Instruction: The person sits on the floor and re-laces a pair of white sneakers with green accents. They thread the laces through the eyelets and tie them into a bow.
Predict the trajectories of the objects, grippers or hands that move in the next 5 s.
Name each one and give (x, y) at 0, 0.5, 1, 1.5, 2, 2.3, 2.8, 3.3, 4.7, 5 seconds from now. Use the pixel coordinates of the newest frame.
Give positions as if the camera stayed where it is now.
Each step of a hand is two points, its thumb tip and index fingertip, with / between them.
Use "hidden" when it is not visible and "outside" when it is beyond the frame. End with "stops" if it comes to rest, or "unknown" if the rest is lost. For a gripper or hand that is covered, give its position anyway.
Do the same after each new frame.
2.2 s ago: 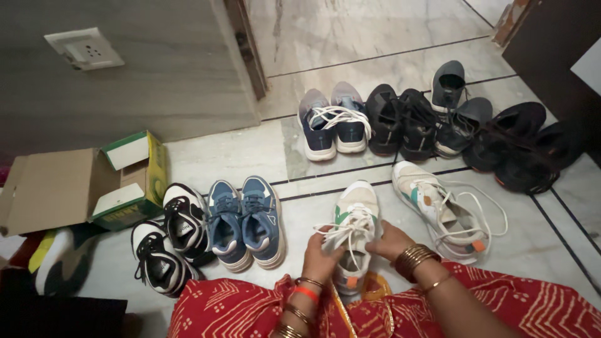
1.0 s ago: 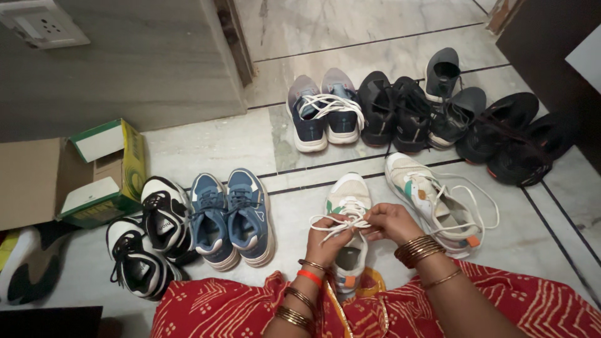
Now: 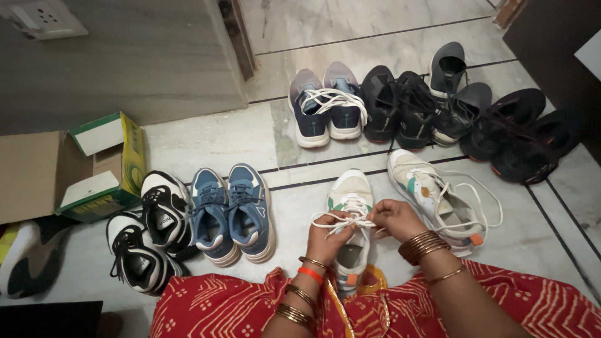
white sneaker with green accents: (350, 229) (350, 230) (351, 230) (351, 230) (350, 230) (350, 229) (316, 211) (295, 213) (332, 204) (332, 204)
black and white sneaker: (139, 253) (139, 253) (139, 253) (139, 253) (139, 253) (139, 253) (139, 253) (139, 253) (151, 168) (134, 160)
black and white sneaker: (167, 213) (167, 213) (167, 213) (167, 213) (167, 213) (167, 213) (167, 213) (167, 213) (189, 159) (178, 154)
left hand: (353, 227)/(350, 219) (355, 229)/(352, 222) (355, 230)/(351, 222) (355, 228)/(351, 222) (326, 234)/(335, 217) (324, 239)/(313, 225) (304, 236)/(300, 233) (268, 222)/(265, 227) (158, 185)/(164, 183) (156, 173)/(147, 161)
right hand: (370, 216)/(370, 216) (361, 223)/(363, 218) (365, 219)/(368, 217) (367, 218)/(367, 217) (375, 211)/(372, 205) (379, 234)/(381, 222) (346, 248)/(345, 225) (357, 250)/(352, 234) (190, 180)/(180, 173) (179, 193)/(173, 158)

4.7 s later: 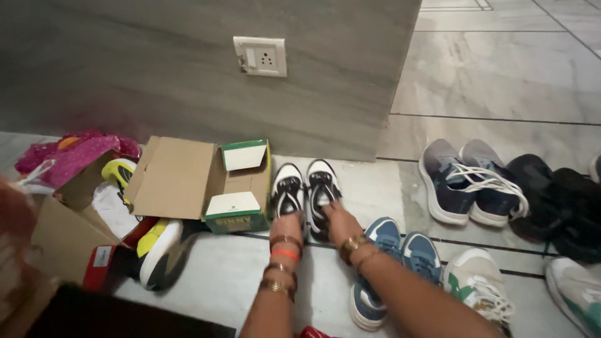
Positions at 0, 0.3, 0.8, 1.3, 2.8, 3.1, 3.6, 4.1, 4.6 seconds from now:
white sneaker with green accents: (477, 293) (477, 293) (477, 293) (477, 293) (424, 254) (411, 274) stops
white sneaker with green accents: (578, 296) (578, 296) (578, 296) (578, 296) (496, 302) (505, 323) stops
loose white shoelace: hidden hidden hidden hidden (541, 310) (509, 314) (561, 249) (585, 267) (529, 291)
black and white sneaker: (286, 195) (277, 185) (284, 190) stops
black and white sneaker: (323, 195) (313, 188) stops
blue sneaker: (374, 272) (374, 272) (378, 259) (352, 192) (353, 198) stops
blue sneaker: (421, 260) (421, 260) (417, 275) (382, 191) stops
left hand: (301, 217)/(302, 215) (305, 206)/(299, 191) (364, 272)/(357, 264) (340, 189)/(340, 192) (458, 289)/(453, 261) (525, 324)/(523, 317) (427, 273)/(434, 274) (413, 264)/(411, 259) (586, 314)/(562, 303)
right hand: (333, 221)/(324, 210) (329, 234)/(328, 197) (418, 316)/(414, 302) (382, 215)/(377, 204) (514, 335)/outside (555, 318)/(550, 330) outside outside (591, 306)/(567, 305)

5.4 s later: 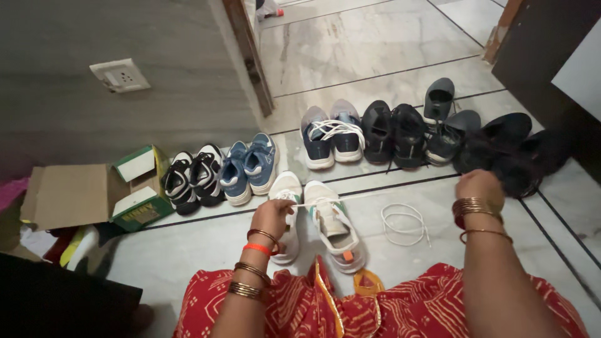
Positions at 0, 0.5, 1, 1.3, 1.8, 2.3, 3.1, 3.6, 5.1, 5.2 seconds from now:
left hand: (287, 208)/(293, 202) (329, 222)/(324, 218) (327, 213)/(304, 195) (316, 220)/(307, 206) (315, 215)/(312, 208) (313, 216)/(315, 211) (317, 214)/(315, 211) (315, 215)/(315, 210) (322, 211)/(316, 210) (320, 210)/(315, 210)
right hand: (467, 172)/(473, 176) (331, 220)/(332, 214) (342, 202)/(343, 203) (324, 208)/(325, 210) (320, 212)/(323, 214) (319, 211)/(322, 212) (321, 213)/(324, 213) (320, 214)/(325, 214) (329, 215)/(329, 218) (327, 214)/(328, 217)

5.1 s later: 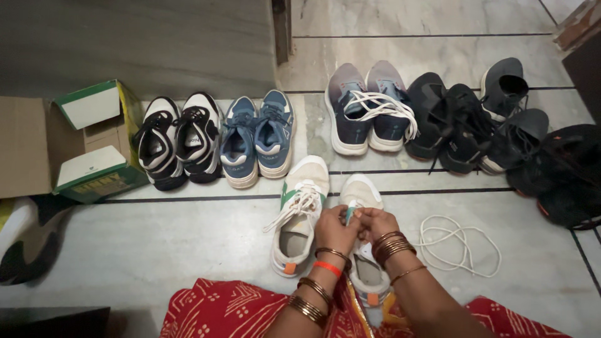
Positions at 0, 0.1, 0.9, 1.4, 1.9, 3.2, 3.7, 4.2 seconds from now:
left hand: (357, 216)/(346, 210) (354, 213)/(344, 209) (345, 212)/(343, 215) (347, 214)/(345, 214) (346, 215)/(346, 214) (356, 216)/(351, 210) (357, 223)/(354, 208) (356, 222)/(353, 211)

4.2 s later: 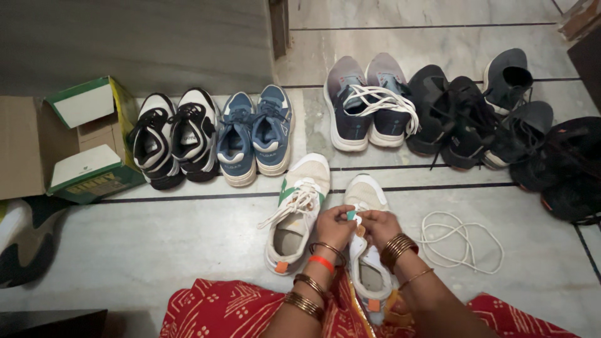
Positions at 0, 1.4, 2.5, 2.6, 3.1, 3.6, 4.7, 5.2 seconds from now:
white sneaker with green accents: (369, 241) (371, 238) (375, 246) (377, 246) (377, 240) (385, 245) stops
loose white shoelace: (459, 242) (458, 240) (465, 235) (467, 235) (465, 234) (451, 236) (462, 224) (464, 225)
left hand: (356, 220)/(353, 208) (362, 216)/(355, 206) (356, 217)/(356, 215) (358, 216)/(356, 214) (353, 213)/(349, 207) (381, 219)/(386, 210) (396, 224)/(396, 218) (383, 213)/(380, 203)
right hand: (359, 219)/(356, 219) (362, 215)/(361, 212) (420, 204)/(419, 192) (391, 213)/(389, 208) (382, 206)/(374, 204) (463, 204)/(457, 191) (408, 218)/(403, 218) (392, 217)/(390, 205)

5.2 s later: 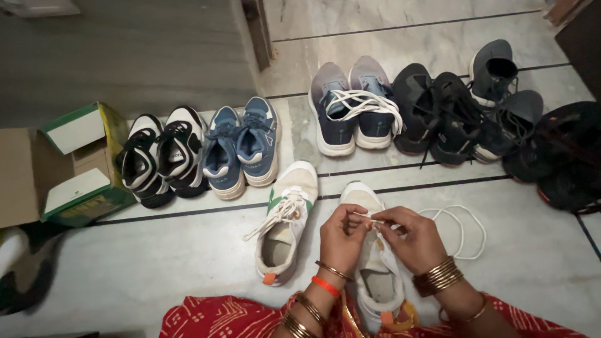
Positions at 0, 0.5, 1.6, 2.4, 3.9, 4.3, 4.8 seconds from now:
left hand: (369, 223)/(365, 213) (360, 237)/(345, 210) (346, 224)/(343, 224) (347, 226)/(344, 225) (351, 228)/(348, 224) (349, 229)/(347, 224) (348, 229)/(345, 228)
right hand: (377, 227)/(374, 215) (377, 216)/(376, 214) (358, 231)/(358, 226) (354, 232)/(357, 229) (356, 228)/(358, 226) (357, 227)/(363, 222) (358, 227)/(362, 222)

